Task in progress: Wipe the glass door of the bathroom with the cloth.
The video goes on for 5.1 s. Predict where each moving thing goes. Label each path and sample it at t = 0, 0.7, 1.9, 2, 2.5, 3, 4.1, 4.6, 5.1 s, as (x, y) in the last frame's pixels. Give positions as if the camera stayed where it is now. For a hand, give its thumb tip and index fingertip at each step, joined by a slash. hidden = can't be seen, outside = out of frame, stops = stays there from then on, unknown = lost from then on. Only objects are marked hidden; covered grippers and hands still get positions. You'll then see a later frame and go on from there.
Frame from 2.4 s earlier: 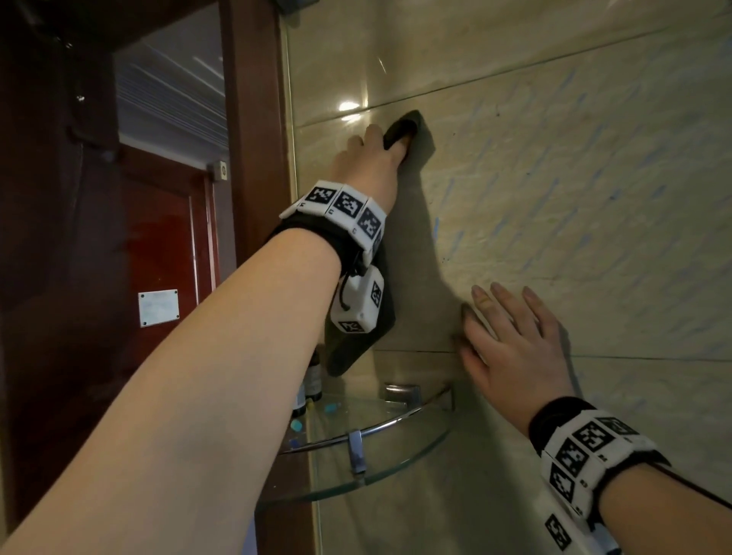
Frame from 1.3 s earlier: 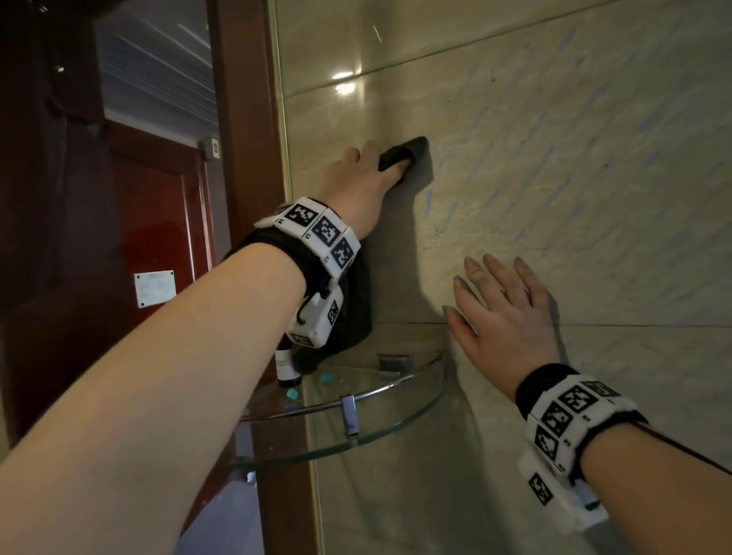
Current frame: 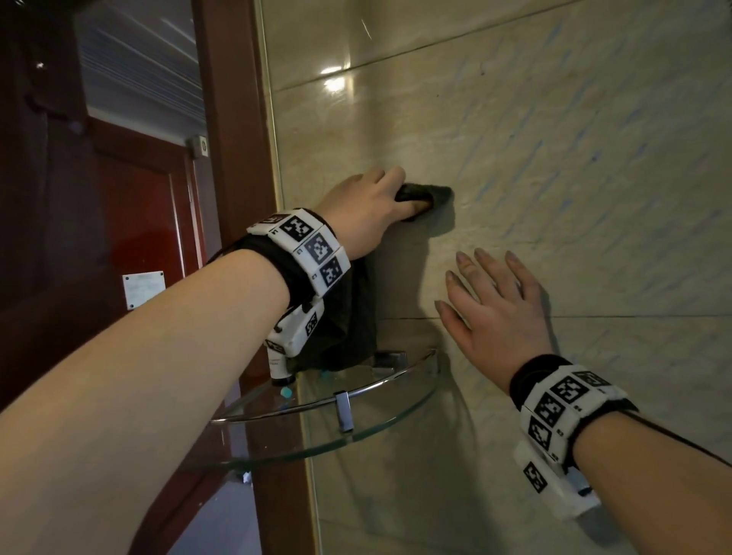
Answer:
dark green cloth: (352, 298) (344, 292) (359, 303) (352, 306) (356, 302) (332, 322) (440, 242) (504, 220) (582, 251)
left hand: (382, 205)/(423, 190) (351, 206)/(387, 184) (384, 216)/(428, 202) (382, 223)/(429, 215) (367, 212)/(410, 191) (372, 245)/(406, 259) (429, 141)/(439, 134) (455, 46)/(488, 35) (489, 132)/(503, 129)
right hand: (446, 295)/(456, 279) (445, 297)/(455, 281) (446, 296)/(456, 280) (446, 294)/(456, 280) (446, 299)/(457, 279) (446, 300)/(454, 281) (507, 127)/(465, 152) (520, 141)/(494, 145) (673, 17)/(625, 1)

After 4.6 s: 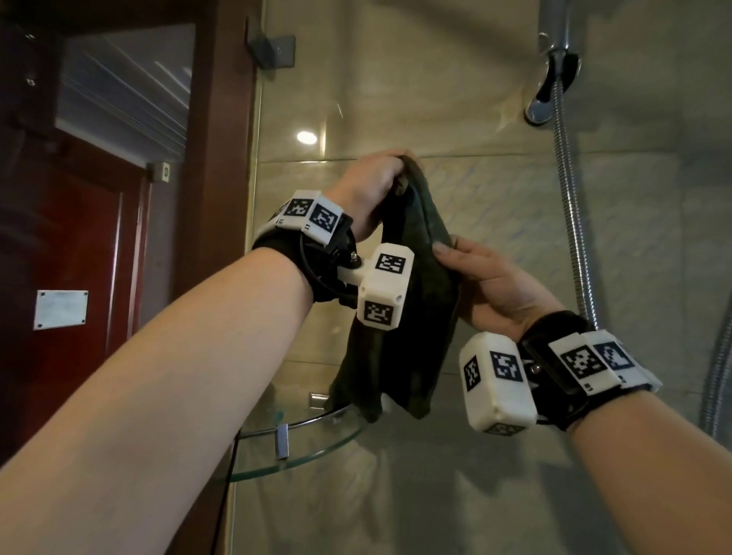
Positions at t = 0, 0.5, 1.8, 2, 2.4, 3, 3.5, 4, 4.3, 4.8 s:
dark green cloth: (423, 298) (473, 326) (418, 404) (400, 425) (405, 410) (412, 381) (416, 354) (419, 297) (408, 296) (444, 256)
left hand: (401, 174)/(421, 176) (421, 232)/(431, 230) (344, 247)/(339, 213) (343, 247)/(339, 215) (342, 247)/(337, 212) (339, 229)/(329, 190) (349, 211)/(341, 178) stops
right hand: (434, 249)/(419, 247) (512, 203)/(494, 184) (398, 322)/(383, 270) (385, 347)/(353, 300) (395, 337)/(374, 283) (378, 312)/(390, 265) (380, 267)/(383, 243) (385, 214)/(388, 189) (381, 214)/(390, 202) (420, 181)/(430, 169)

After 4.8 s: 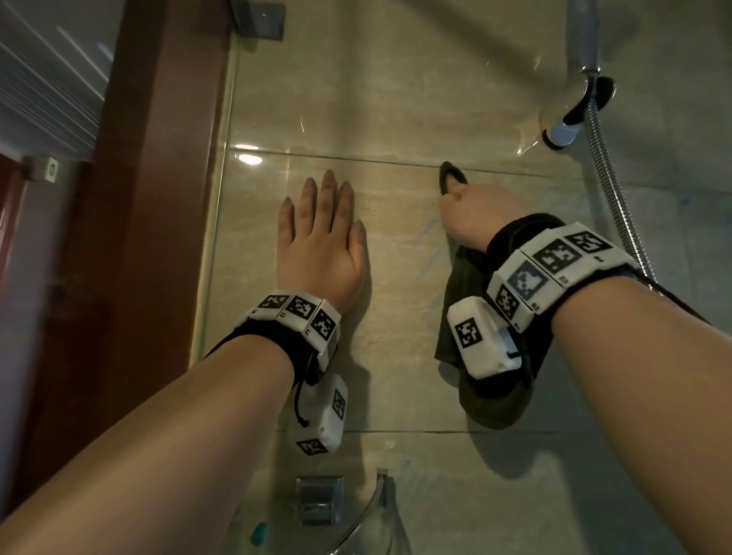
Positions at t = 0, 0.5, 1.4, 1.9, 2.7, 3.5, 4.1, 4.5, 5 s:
dark green cloth: (467, 284) (438, 324) (435, 379) (461, 336) (426, 445) (425, 515) outside outside outside
left hand: (355, 221)/(342, 177) (355, 222)/(343, 179) (354, 225)/(344, 182) (365, 246)/(345, 199) (354, 243)/(347, 199) (371, 253)/(350, 206) (391, 282)/(357, 227) stops
right hand: (449, 192)/(448, 181) (393, 230)/(388, 220) (393, 279)/(381, 262) (438, 238)/(432, 227) (382, 325)/(364, 296) (391, 372)/(379, 329) (453, 446)/(444, 397) (433, 425)/(429, 378) (446, 413)/(444, 367)

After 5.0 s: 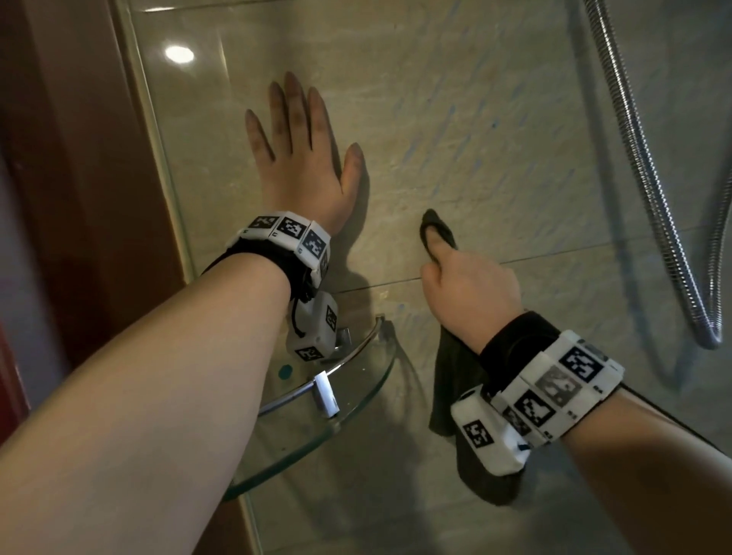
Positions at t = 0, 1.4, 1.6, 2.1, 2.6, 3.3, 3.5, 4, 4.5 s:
dark green cloth: (457, 366) (455, 333) (453, 315) (454, 343) (482, 304) (455, 331) (448, 330) (440, 314) (454, 297)
left hand: (356, 144)/(308, 89) (360, 159)/(314, 99) stops
right hand: (429, 257)/(423, 220) (433, 224)/(430, 193) (428, 210)/(418, 178) (434, 236)/(448, 196) (470, 201)/(465, 164) (417, 226)/(407, 195) (404, 226)/(386, 196) (421, 208)/(431, 170) (438, 191)/(440, 150)

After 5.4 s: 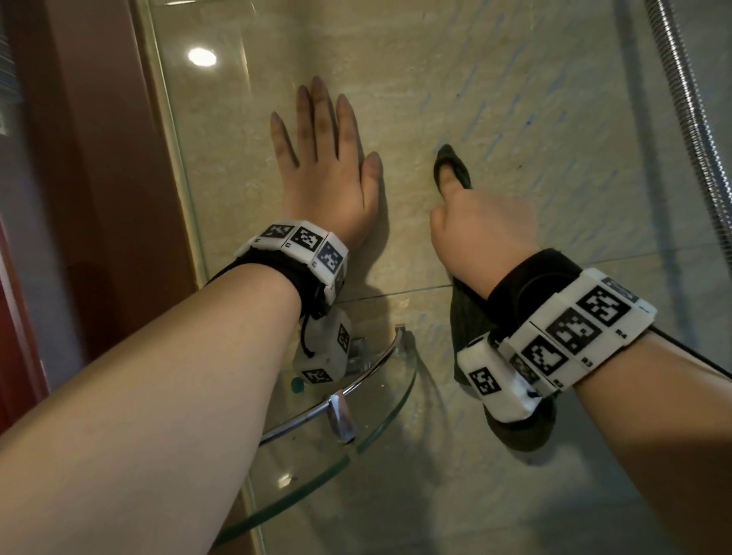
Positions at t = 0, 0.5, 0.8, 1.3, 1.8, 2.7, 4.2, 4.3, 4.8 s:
dark green cloth: (471, 316) (467, 294) (474, 309) (469, 283) (458, 314) (468, 300) (495, 266) (483, 266) (486, 248)
right hand: (441, 201)/(439, 157) (438, 175)/(423, 138) (450, 201)/(446, 162) (451, 170)/(437, 132) (435, 200)/(441, 166) (461, 188)/(467, 163) (494, 156)/(497, 112) (486, 157)/(489, 116) (481, 137)/(470, 102)

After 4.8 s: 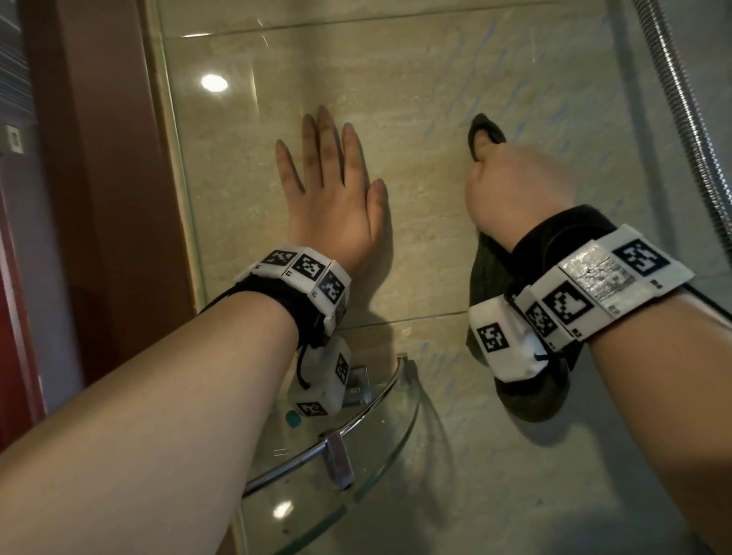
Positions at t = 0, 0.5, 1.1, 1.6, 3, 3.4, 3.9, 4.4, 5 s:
dark green cloth: (491, 275) (477, 297) (482, 256) (455, 269) (481, 283) (447, 255) (466, 240) (449, 232) (479, 234)
right hand: (486, 165)/(473, 130) (457, 181)/(454, 156) (458, 146)/(439, 125) (422, 152)/(396, 114) (468, 188)/(467, 150) (426, 168)/(413, 102) (463, 155)/(469, 122) (441, 146)/(444, 124) (477, 148)/(481, 152)

